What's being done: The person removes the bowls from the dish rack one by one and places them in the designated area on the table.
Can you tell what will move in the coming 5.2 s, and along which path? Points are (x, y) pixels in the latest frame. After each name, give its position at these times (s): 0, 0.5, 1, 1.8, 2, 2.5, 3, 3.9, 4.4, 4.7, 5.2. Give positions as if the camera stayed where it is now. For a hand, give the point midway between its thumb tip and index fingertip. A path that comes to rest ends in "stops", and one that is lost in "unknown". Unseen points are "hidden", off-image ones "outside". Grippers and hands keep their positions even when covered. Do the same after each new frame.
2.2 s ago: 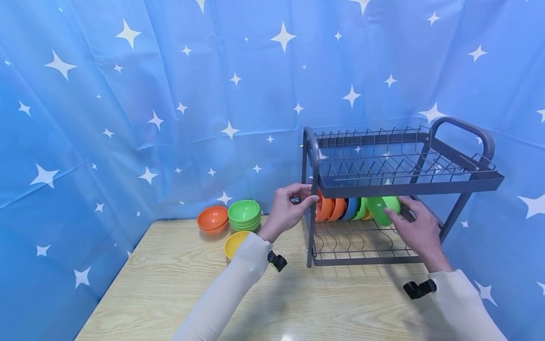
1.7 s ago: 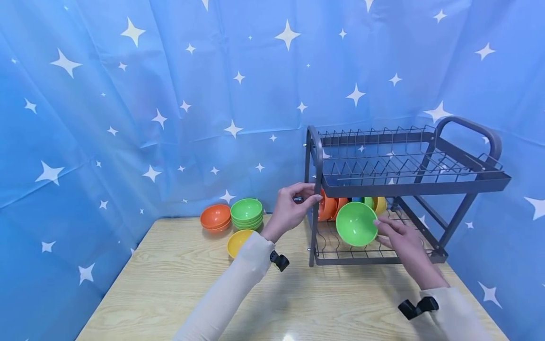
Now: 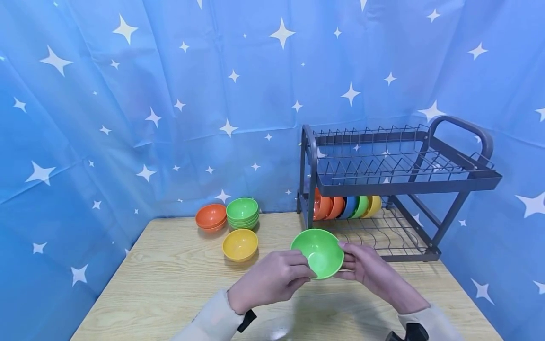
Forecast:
green plastic bowl: (317, 254) (310, 250) (291, 241) (263, 216) (257, 211) (246, 202) (242, 203) (242, 207) stops
left hand: (320, 280) (312, 276) (293, 265) (267, 234) (262, 227) (253, 215) (249, 213) (251, 219) (256, 216) (265, 216) (283, 215)
right hand: (341, 246) (335, 242) (327, 233) (322, 205) (318, 203) stops

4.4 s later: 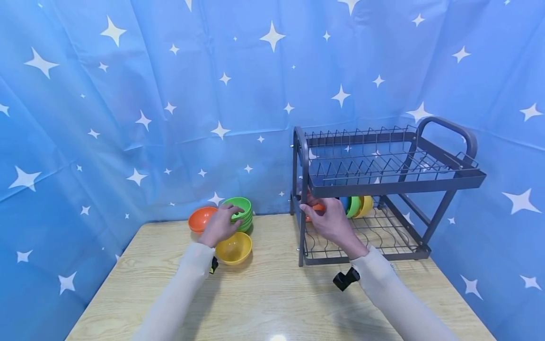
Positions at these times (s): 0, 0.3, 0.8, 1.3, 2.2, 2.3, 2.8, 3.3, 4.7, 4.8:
yellow plastic bowl: (366, 206) (366, 206) (366, 206) (366, 206) (366, 206) (366, 206) (364, 206) (363, 205) (372, 194) (372, 191)
left hand: (250, 218) (258, 218) (276, 217) (296, 211) (315, 195) stops
right hand: (308, 204) (309, 204) (309, 205) (309, 201) (356, 189) (360, 189) (371, 193) (372, 196) (381, 191) (383, 187)

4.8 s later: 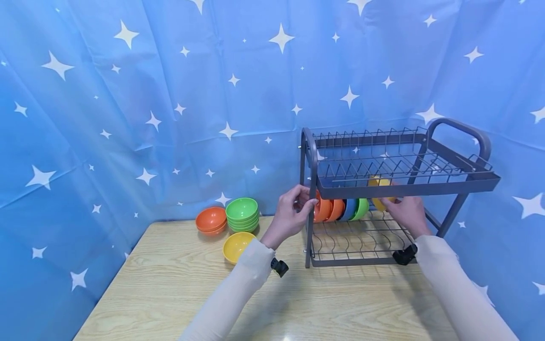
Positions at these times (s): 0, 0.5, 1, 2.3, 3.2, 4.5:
yellow plastic bowl: (381, 193) (377, 186) (363, 191) (342, 223) (328, 246) (294, 232)
left hand: (323, 199) (323, 199) (323, 200) (321, 201) (337, 268) (300, 256)
right hand: (392, 189) (393, 182) (383, 186) (369, 220) (351, 238) (333, 228)

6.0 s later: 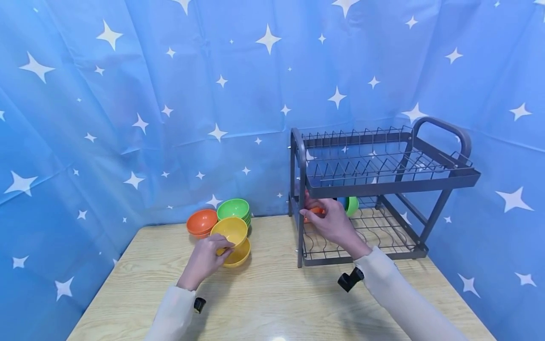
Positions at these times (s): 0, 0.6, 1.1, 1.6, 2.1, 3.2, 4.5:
yellow plastic bowl: (229, 233) (229, 243) stops
left hand: (240, 251) (241, 261) (243, 263) (245, 262) (252, 256) (299, 218) (313, 195)
right hand: (309, 210) (309, 211) (309, 210) (309, 209) (309, 210) (311, 208) (360, 196)

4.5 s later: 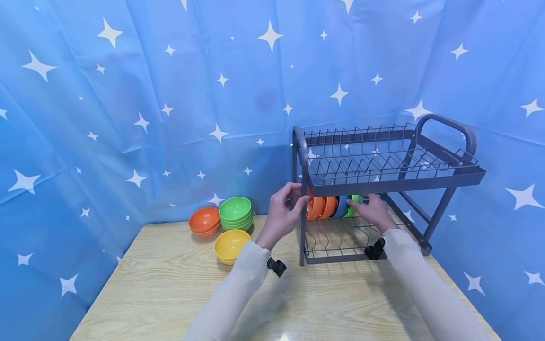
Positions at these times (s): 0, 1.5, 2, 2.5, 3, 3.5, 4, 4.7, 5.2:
green plastic bowl: (353, 205) (356, 202) (359, 195) (361, 188) (355, 190) (341, 203) (333, 215) (328, 228) (317, 242)
left hand: (316, 194) (315, 195) (315, 196) (315, 195) (315, 196) (315, 195) (313, 196) (314, 233) (320, 261)
right hand: (363, 195) (364, 199) (367, 196) (375, 182) (374, 190) (366, 201) (361, 211) (353, 225) (340, 236)

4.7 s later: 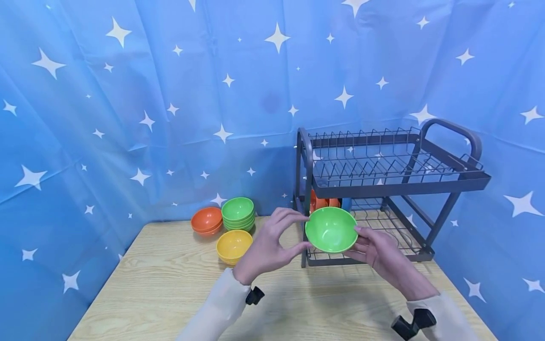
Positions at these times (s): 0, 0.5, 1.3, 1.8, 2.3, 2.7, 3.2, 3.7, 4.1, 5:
green plastic bowl: (331, 230) (321, 244) (308, 246) (295, 237) (274, 223) (259, 211) (247, 203) (238, 200) (237, 203) (237, 207)
left hand: (318, 234) (324, 263) (312, 271) (297, 260) (276, 244) (265, 230) (253, 218) (246, 212) (246, 214) (247, 218)
right hand: (357, 227) (343, 238) (331, 241) (329, 228) (323, 216) (320, 211) (314, 206) stops

